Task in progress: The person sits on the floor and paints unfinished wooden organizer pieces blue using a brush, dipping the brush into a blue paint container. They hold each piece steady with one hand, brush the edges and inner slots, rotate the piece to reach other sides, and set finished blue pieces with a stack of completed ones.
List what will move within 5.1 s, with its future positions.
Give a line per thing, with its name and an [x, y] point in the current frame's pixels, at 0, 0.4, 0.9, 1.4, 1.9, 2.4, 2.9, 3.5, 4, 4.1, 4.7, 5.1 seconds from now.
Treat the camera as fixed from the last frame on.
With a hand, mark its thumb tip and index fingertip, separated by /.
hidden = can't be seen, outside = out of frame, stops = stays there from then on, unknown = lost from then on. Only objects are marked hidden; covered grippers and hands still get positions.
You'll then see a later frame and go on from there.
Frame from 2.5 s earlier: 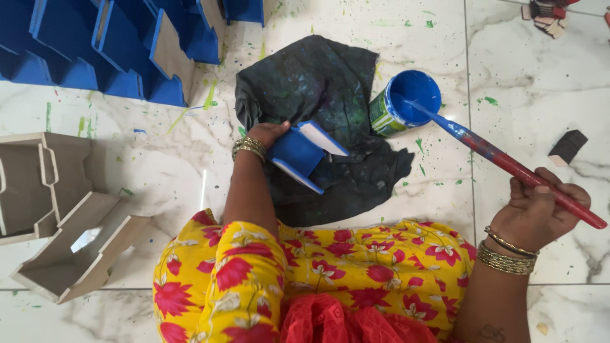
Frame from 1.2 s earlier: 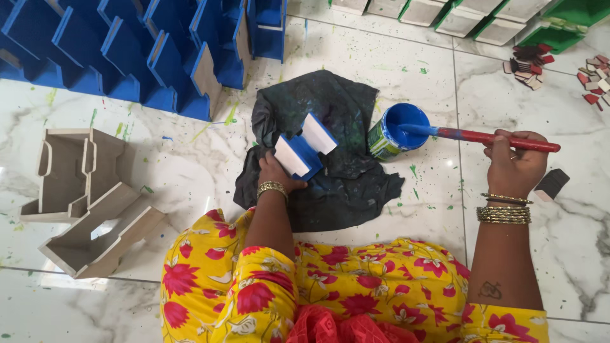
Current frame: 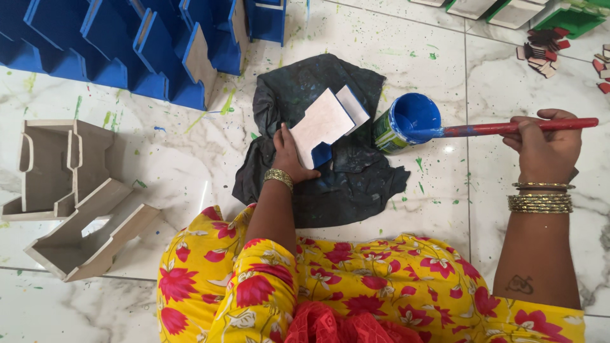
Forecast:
partly blue wooden organizer: [326, 126] [326, 111] [328, 81] [334, 116] [348, 124] [329, 104] [316, 94] [342, 110] [345, 111] [344, 111] [344, 111] [339, 106]
red-handled paintbrush: [500, 129] [499, 133] [491, 139] [482, 157] [472, 157] [478, 132] [448, 143] [401, 194] [392, 196] [393, 199] [402, 208] [405, 208]
left hand: [325, 175]/[280, 111] [324, 156]/[278, 96] [311, 150]/[226, 99] [322, 169]/[252, 110] [334, 172]/[278, 106] [321, 155]/[254, 101] [316, 145]/[243, 101] [329, 168]/[267, 102] [324, 172]/[266, 100] [324, 172]/[264, 101] [324, 172]/[265, 100] [321, 167]/[257, 99]
right hand: [525, 117]/[542, 104] [527, 123]/[544, 110] [516, 124]/[537, 116] [519, 165]/[534, 163] [493, 160]/[519, 151] [524, 169]/[518, 165] [499, 166]/[499, 164] [410, 218]/[428, 216] [393, 215]/[412, 214] [396, 218]/[417, 218] [402, 228]/[424, 226] [415, 235]/[438, 233]

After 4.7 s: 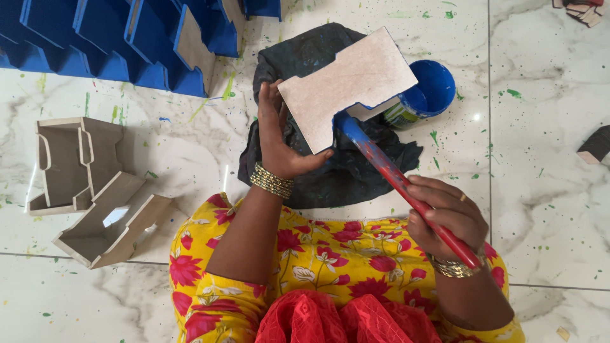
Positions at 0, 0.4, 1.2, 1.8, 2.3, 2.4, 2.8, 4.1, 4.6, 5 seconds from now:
partly blue wooden organizer: [346, 88] [339, 83] [340, 84] [349, 88] [333, 78] [339, 82] [345, 85] [329, 77] [343, 85] [338, 81]
red-handled paintbrush: [407, 189] [410, 188] [415, 185] [404, 172] [421, 192] [415, 185] [406, 171] [420, 197] [394, 198] [427, 222]
left hand: [328, 154]/[262, 83] [325, 149]/[254, 82] [328, 148]/[257, 83] [335, 155]/[268, 85] [324, 143]/[249, 80] [329, 145]/[255, 80] [331, 150]/[261, 82] [316, 142]/[239, 80] [321, 154]/[251, 81] [317, 151]/[242, 81]
right hand: [408, 209]/[430, 207] [421, 216]/[445, 213] [426, 208]/[450, 206] [406, 191]/[427, 190] [428, 217]/[452, 215] [422, 210]/[445, 208] [407, 191]/[428, 190] [428, 225]/[454, 222] [395, 221]/[416, 221] [437, 251]/[465, 252]

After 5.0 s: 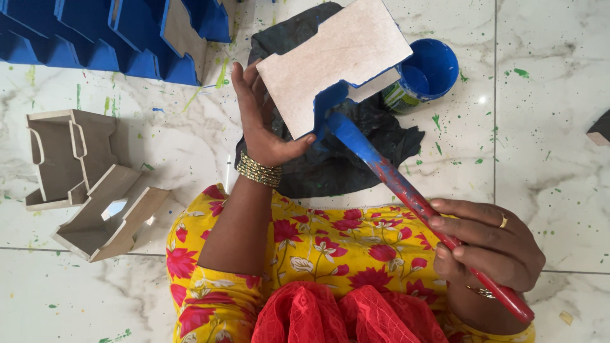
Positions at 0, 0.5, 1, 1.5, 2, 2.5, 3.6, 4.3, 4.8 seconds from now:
partly blue wooden organizer: [334, 65] [344, 74] [342, 74] [347, 76] [346, 77] [342, 75] stops
red-handled paintbrush: [426, 212] [411, 164] [425, 169] [412, 156] [411, 157] [418, 160] [417, 158] [421, 162] [416, 161]
left hand: [314, 140]/[234, 68] [328, 141]/[256, 67] [328, 138]/[258, 68] [332, 139]/[265, 68] [332, 139]/[263, 67] [330, 135]/[261, 64] [328, 133]/[256, 67] [328, 131]/[258, 63] [330, 134]/[263, 64]
right hand: [437, 241]/[465, 242] [412, 182]/[433, 184] [440, 190]/[462, 192] [412, 171]/[433, 172] [409, 171]/[428, 172] [420, 177]/[441, 177] [422, 176]/[443, 177] [431, 182]/[452, 184] [424, 180]/[445, 181]

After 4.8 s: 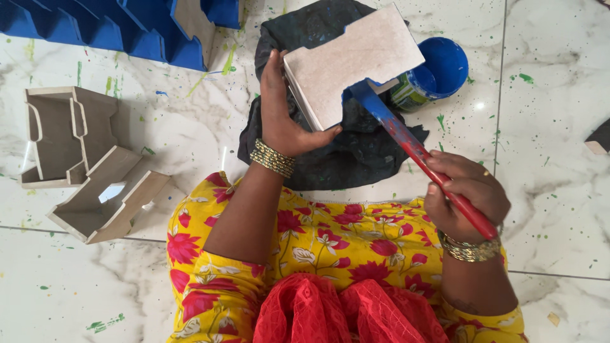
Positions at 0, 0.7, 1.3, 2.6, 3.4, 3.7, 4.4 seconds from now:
red-handled paintbrush: [422, 158] [431, 165] [449, 173] [436, 152] [473, 107] [459, 87] [497, 102]
right hand: [429, 177]/[451, 179] [443, 187]/[466, 187] [457, 192]/[482, 191] [443, 167]/[464, 170] [482, 115]/[503, 105] [460, 92]/[474, 80] [520, 107]/[542, 105]

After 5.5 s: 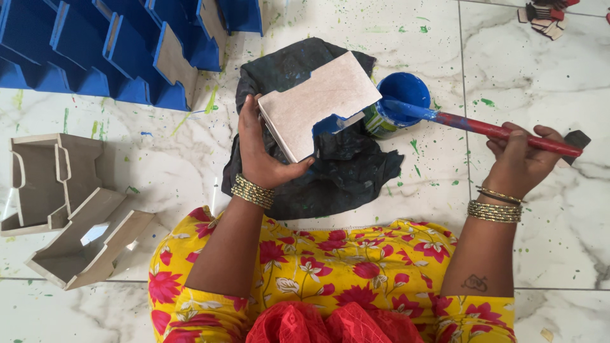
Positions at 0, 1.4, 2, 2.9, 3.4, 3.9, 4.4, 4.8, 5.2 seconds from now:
partly blue wooden organizer: [317, 106] [318, 101] [304, 92] [321, 102] [333, 106] [332, 105] [340, 111] [333, 108] [334, 109]
red-handled paintbrush: [479, 128] [451, 139] [434, 153] [410, 177] [409, 177] [423, 199] [411, 187] [429, 210] [415, 199]
left hand: [310, 159]/[248, 97] [315, 151]/[252, 90] [307, 138]/[232, 88] [318, 152]/[250, 89] [323, 161]/[261, 90] [321, 159]/[257, 87] [325, 165]/[261, 89] [320, 161]/[258, 87] [319, 162]/[258, 89]
right hand: [518, 134]/[540, 127] [497, 154]/[485, 153] [481, 183]/[470, 180] [425, 205]/[445, 203] [412, 194]/[431, 194] [437, 225]/[459, 225] [414, 202]/[431, 204] [442, 235]/[463, 236] [429, 227]/[450, 228]

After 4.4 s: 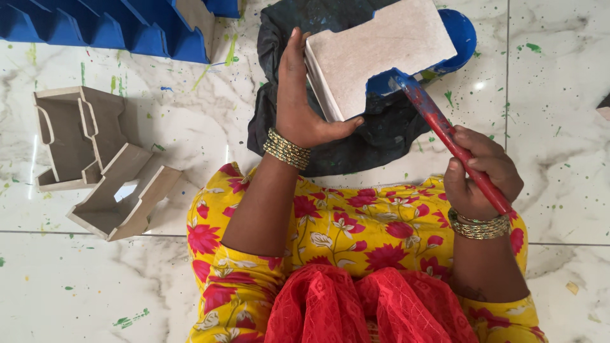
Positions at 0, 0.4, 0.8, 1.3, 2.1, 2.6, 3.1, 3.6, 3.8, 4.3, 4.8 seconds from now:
partly blue wooden organizer: [376, 57] [369, 54] [370, 55] [365, 51] [360, 49] [359, 49] [375, 56] [380, 61] [373, 56] [360, 48] [386, 63]
red-handled paintbrush: [451, 140] [470, 164] [455, 153] [459, 160] [461, 168] [451, 168] [463, 150] [462, 142] [460, 146] [474, 162] [467, 143]
left hand: [356, 119]/[291, 33] [351, 115]/[287, 31] [349, 116]/[286, 33] [346, 113]/[282, 32] [344, 110]/[276, 32] [343, 110]/[275, 31] [353, 119]/[289, 33] [359, 122]/[295, 35] [354, 116]/[290, 33] [345, 108]/[273, 29] [362, 124]/[301, 34]
right hand: [452, 156]/[472, 158] [482, 189]/[506, 190] [468, 182]/[492, 182] [474, 187]/[499, 186] [479, 200]/[504, 200] [464, 197]/[487, 203] [465, 171]/[488, 170] [461, 159]/[483, 160] [467, 168]/[488, 170] [485, 194]/[515, 197] [465, 161]/[487, 162]

